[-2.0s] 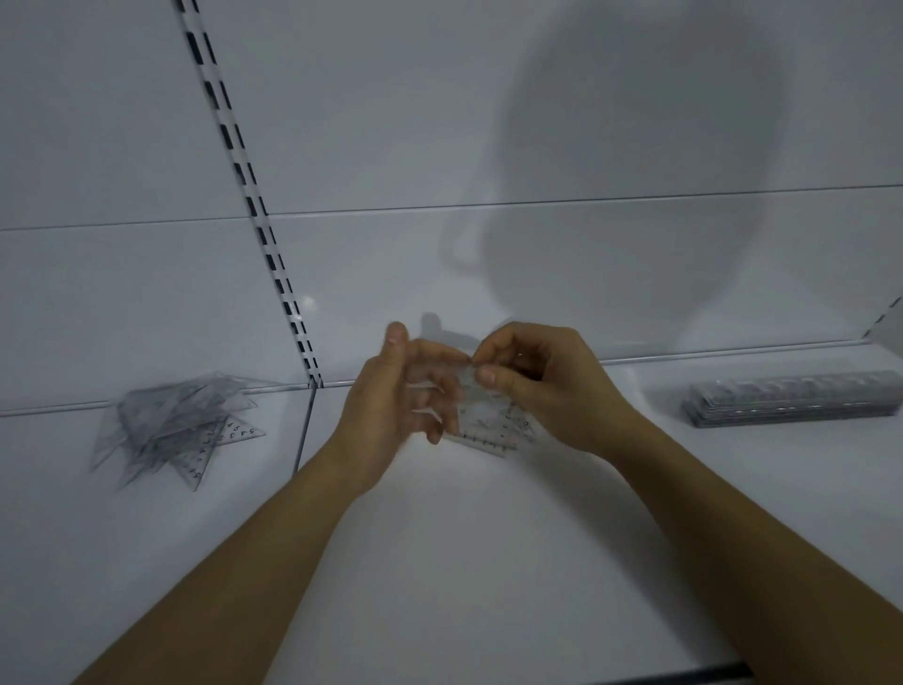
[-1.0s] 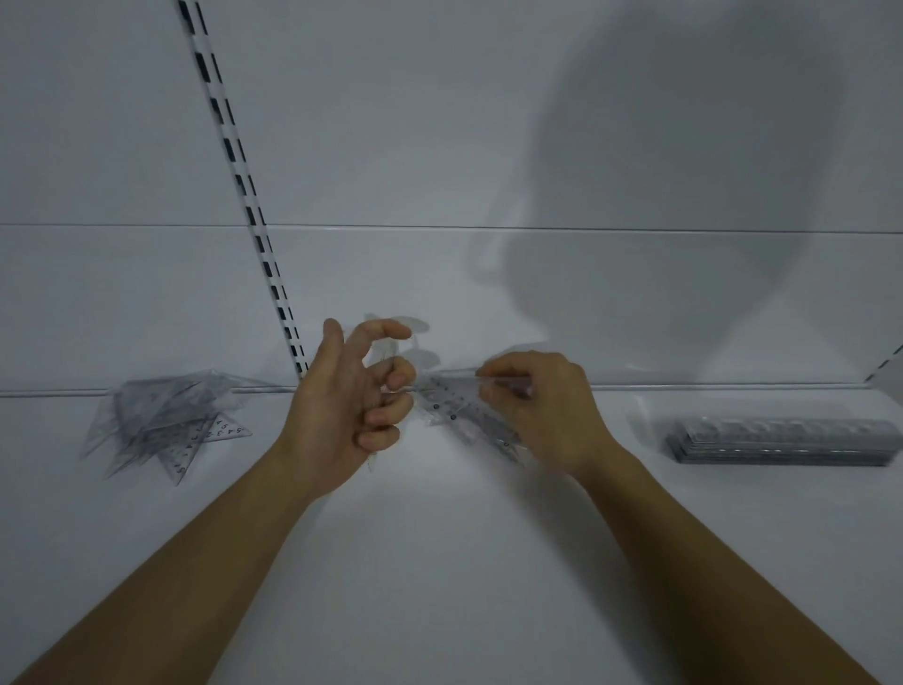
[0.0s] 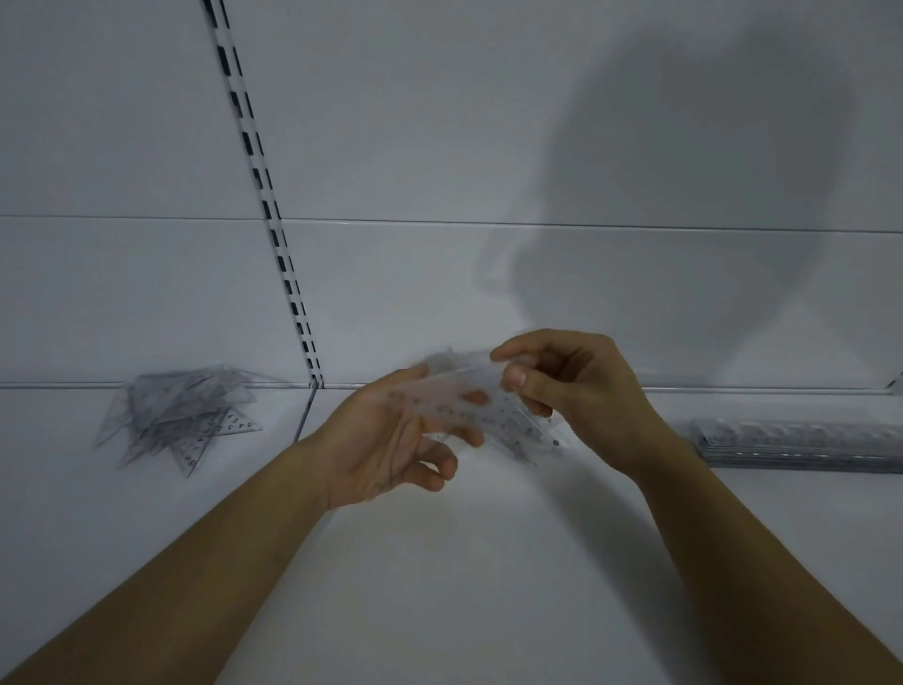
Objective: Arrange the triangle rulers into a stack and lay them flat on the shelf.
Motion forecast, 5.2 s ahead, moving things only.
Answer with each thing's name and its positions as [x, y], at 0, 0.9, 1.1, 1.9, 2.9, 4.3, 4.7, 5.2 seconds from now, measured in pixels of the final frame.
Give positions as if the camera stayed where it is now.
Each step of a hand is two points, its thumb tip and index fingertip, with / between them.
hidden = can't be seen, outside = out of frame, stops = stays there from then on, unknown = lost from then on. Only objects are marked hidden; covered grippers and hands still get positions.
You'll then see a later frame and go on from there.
stack of clear triangle rulers: [395, 438] [412, 423] [421, 419] [419, 382] [430, 382] [446, 405] [457, 404] [427, 388]
clear triangle ruler: hidden hidden [493, 394] [476, 332] hidden hidden hidden hidden
clear triangle ruler: hidden hidden hidden hidden hidden [516, 374] [476, 387] hidden
left hand: [440, 372]/[493, 403] [433, 357]/[484, 377] [437, 361]/[482, 383] [406, 334]/[438, 311] [421, 348]/[439, 313] [447, 365]/[472, 340] [457, 370]/[490, 346] [429, 348]/[447, 327]
right hand: [508, 374]/[499, 359] [512, 442]/[528, 399] [527, 403]/[521, 393] [514, 349]/[543, 332] [446, 399]/[468, 411] [532, 344]/[527, 340] [496, 374]/[498, 373] [495, 401]/[508, 377]

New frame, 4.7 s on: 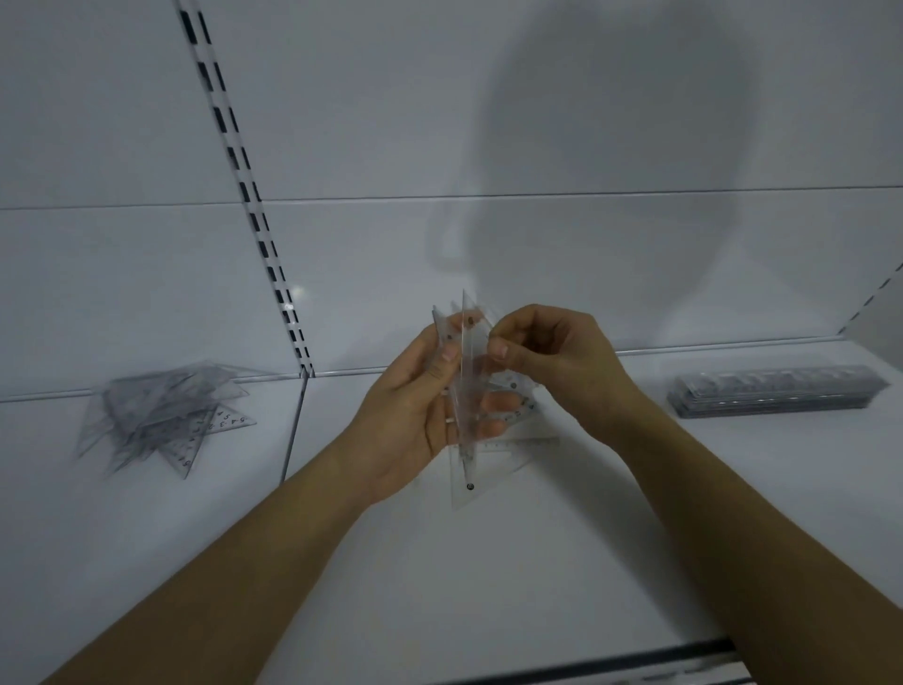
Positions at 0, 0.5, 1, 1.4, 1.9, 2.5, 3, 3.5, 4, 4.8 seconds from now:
stack of clear triangle rulers: [460, 379] [430, 365] [422, 358] [427, 368] [454, 423] [409, 363] [408, 368] [411, 372] [437, 409] [397, 376]
clear triangle ruler: hidden hidden [478, 338] [497, 311] [469, 392] hidden hidden hidden hidden hidden
clear triangle ruler: hidden hidden hidden hidden hidden hidden [508, 331] [515, 294] [466, 384] hidden
left hand: [458, 345]/[486, 318] [429, 325]/[444, 302] [421, 309]/[431, 295] [417, 316]/[460, 312] [481, 376]/[506, 364] [405, 320]/[430, 293] [400, 311]/[427, 317] [410, 316]/[451, 311] [459, 355]/[491, 360] [400, 315]/[449, 332]
right hand: [494, 347]/[496, 345] [491, 374]/[501, 350] [513, 354]/[517, 357] [543, 300]/[538, 284] [473, 377]/[486, 344] [498, 407]/[501, 353] [543, 338]/[532, 306] [576, 286]/[573, 260] [467, 372]/[473, 350] [490, 403]/[491, 367]

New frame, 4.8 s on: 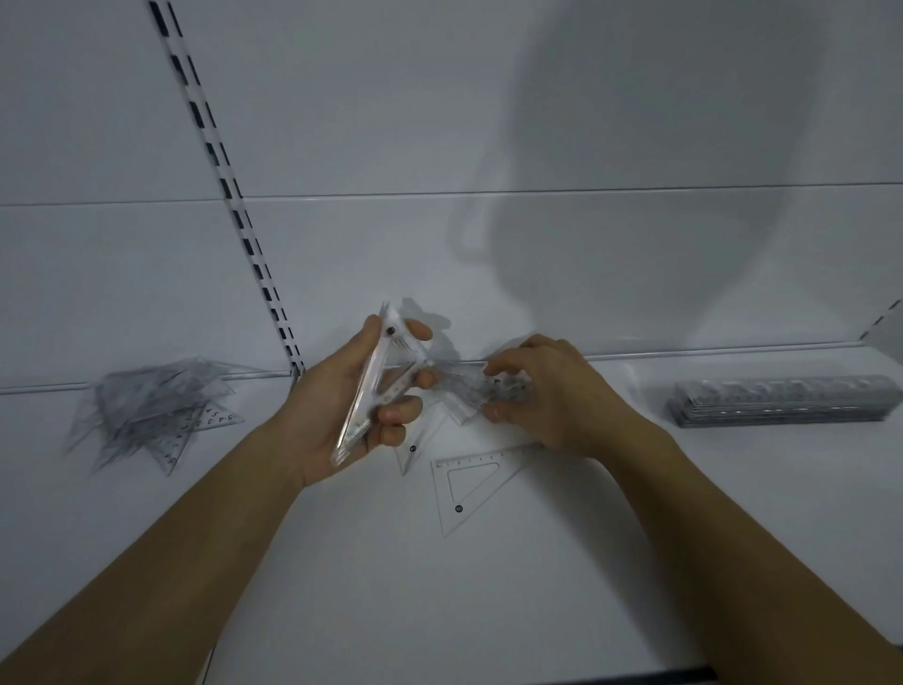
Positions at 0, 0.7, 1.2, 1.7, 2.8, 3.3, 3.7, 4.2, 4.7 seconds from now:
stack of clear triangle rulers: [381, 379] [382, 383] [371, 382] [387, 397] [378, 386] [388, 389] [373, 391] [399, 410] [387, 384]
clear triangle ruler: hidden [501, 312] [484, 368] [433, 359] hidden hidden hidden hidden hidden
clear triangle ruler: hidden hidden [454, 441] [454, 441] [474, 442] [477, 435] [472, 347] [416, 392] hidden
left hand: [385, 316]/[436, 334] [378, 319]/[426, 340] [370, 314]/[417, 335] [394, 322]/[458, 364] [376, 317]/[412, 344] [385, 316]/[427, 342] [375, 316]/[427, 349] [433, 353]/[459, 368] [411, 345]/[422, 336]
right hand: [481, 407]/[483, 369] [546, 303]/[538, 292] [528, 333]/[520, 343] [492, 330]/[479, 327] [492, 387]/[487, 382] [496, 407]/[486, 391] [517, 335]/[506, 326] [462, 391]/[427, 376] [474, 412]/[489, 367]

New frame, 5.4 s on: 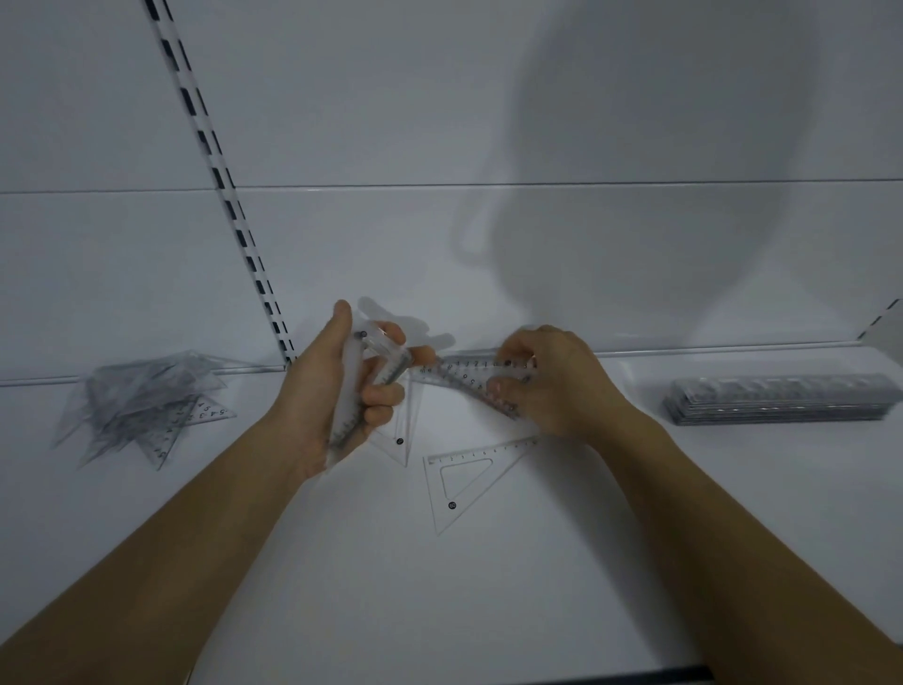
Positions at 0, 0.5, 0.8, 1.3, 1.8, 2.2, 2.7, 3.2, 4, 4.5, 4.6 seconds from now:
stack of clear triangle rulers: [363, 386] [378, 377] [377, 387] [395, 393] [370, 391] [363, 390] [384, 416] [381, 410] [379, 396] [382, 403] [381, 393]
clear triangle ruler: hidden [470, 347] [482, 325] [439, 350] hidden hidden hidden hidden hidden hidden hidden
clear triangle ruler with bold numbers: hidden hidden hidden hidden [483, 362] [477, 310] [407, 358] hidden hidden hidden hidden
clear triangle ruler: hidden hidden hidden hidden hidden hidden hidden hidden [485, 298] [398, 374] hidden
left hand: [349, 301]/[398, 338] [365, 304]/[411, 326] [376, 309]/[426, 347] [446, 375]/[459, 335] [363, 301]/[412, 347] [371, 325]/[407, 353] [391, 308]/[454, 364] [409, 328]/[439, 351] [393, 326]/[428, 359] [416, 342]/[441, 357] [411, 335]/[431, 343]
right hand: [488, 382]/[496, 362] [510, 341]/[503, 340] [510, 321]/[504, 320] [479, 326]/[482, 321] [517, 368]/[512, 361] [516, 304]/[509, 296] [452, 366]/[438, 335] [481, 344]/[468, 338] [524, 304]/[508, 296] [433, 380]/[422, 373] [460, 350]/[449, 338]

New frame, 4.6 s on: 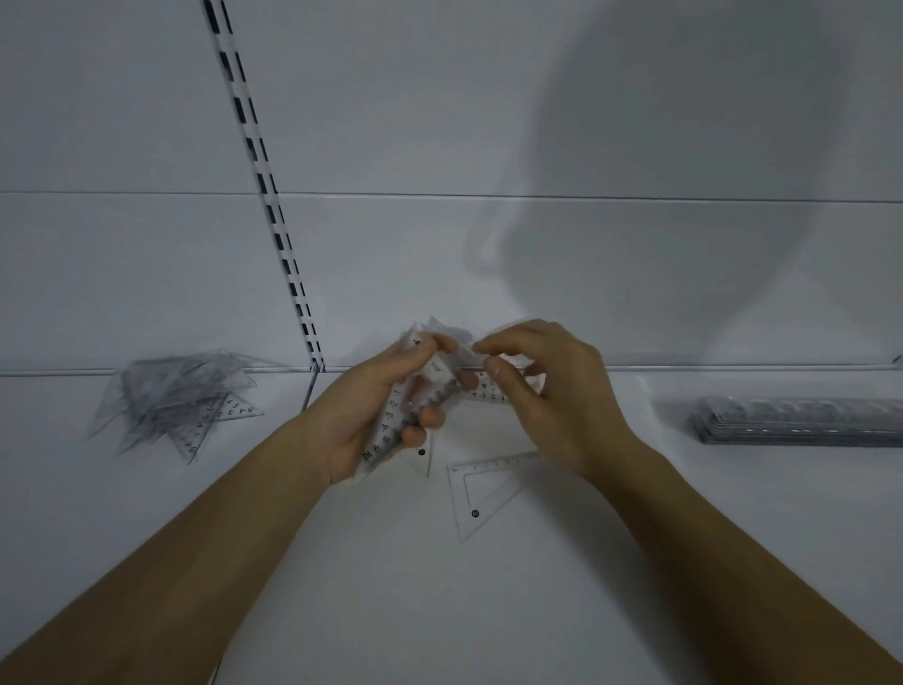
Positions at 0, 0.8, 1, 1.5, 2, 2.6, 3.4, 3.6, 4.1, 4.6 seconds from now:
stack of clear triangle rulers: [408, 398] [392, 387] [392, 384] [424, 425] [425, 414] [401, 400] [396, 392] [399, 393] [418, 438] [411, 420]
clear triangle ruler with bold numbers: hidden [497, 370] [498, 347] [453, 393] hidden hidden hidden hidden hidden hidden
clear triangle ruler: hidden hidden hidden hidden hidden hidden [504, 373] [508, 350] [464, 391] [438, 384]
clear triangle ruler with bold numbers: hidden hidden hidden hidden hidden [502, 388] [531, 407] [540, 413] stops
left hand: [440, 342]/[459, 351] [402, 318]/[438, 344] [397, 314]/[435, 340] [449, 350]/[484, 389] [474, 374]/[489, 371] [426, 320]/[440, 352] [413, 317]/[442, 347] [416, 319]/[446, 352] [449, 341]/[501, 400] [434, 324]/[495, 381]
right hand: [488, 359]/[476, 346] [532, 358]/[530, 370] [548, 328]/[548, 341] [512, 365]/[486, 354] [496, 347]/[505, 329] [503, 413]/[512, 373] [539, 376]/[563, 401] [547, 347]/[537, 367] [490, 365]/[493, 348] [486, 376]/[484, 363]

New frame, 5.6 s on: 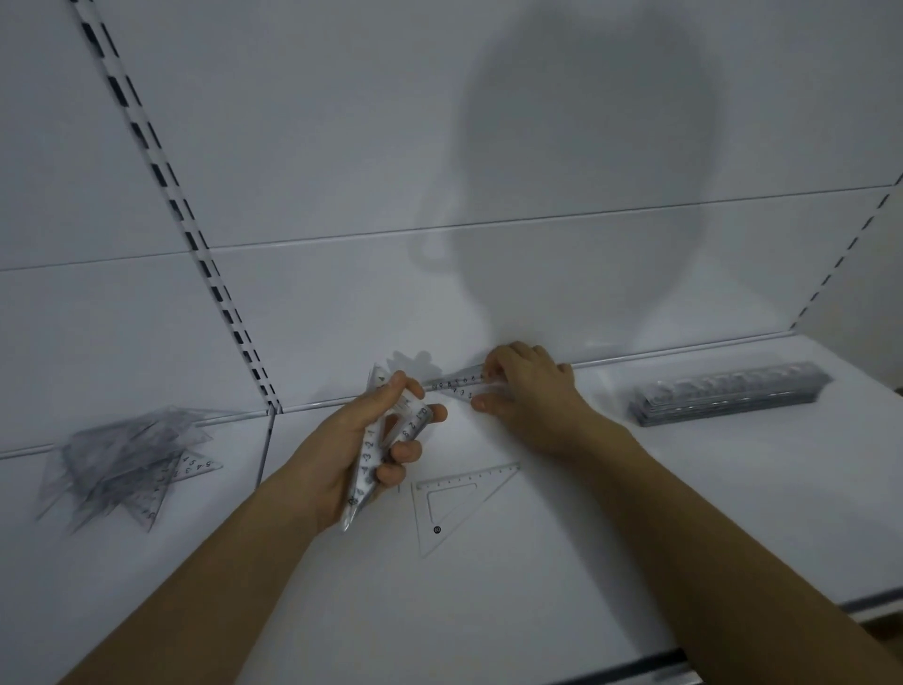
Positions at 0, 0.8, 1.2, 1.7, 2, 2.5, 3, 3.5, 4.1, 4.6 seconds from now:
stack of clear triangle rulers: [384, 441] [368, 441] [312, 392] [299, 381] [292, 377] [311, 387] [345, 414] [370, 383] [373, 396] [380, 436]
clear triangle ruler: [451, 503] [451, 503] [451, 503] [451, 503] [451, 503] [451, 503] [451, 503] [451, 503] [451, 503] [469, 626]
clear triangle ruler: [384, 461] [384, 461] [384, 461] [364, 456] [346, 497] [343, 669] [409, 454] [397, 381] hidden hidden
clear triangle ruler with bold numbers: [466, 386] [362, 433] hidden hidden hidden hidden hidden hidden hidden hidden
left hand: [404, 379]/[424, 395] [390, 360]/[426, 404] [276, 316]/[339, 343] [253, 309]/[322, 342] [242, 305]/[314, 337] [262, 313]/[334, 355] [324, 327]/[379, 367] [411, 399]/[384, 355] [432, 409]/[409, 380] [410, 369]/[420, 388]
right hand: [477, 397]/[486, 378] [412, 415]/[393, 403] [382, 453]/[385, 403] [355, 478]/[364, 440] [340, 519]/[334, 471] outside/[322, 682] [452, 416]/[416, 433] [424, 373]/[404, 373] [435, 457]/[424, 437] outside/[453, 678]

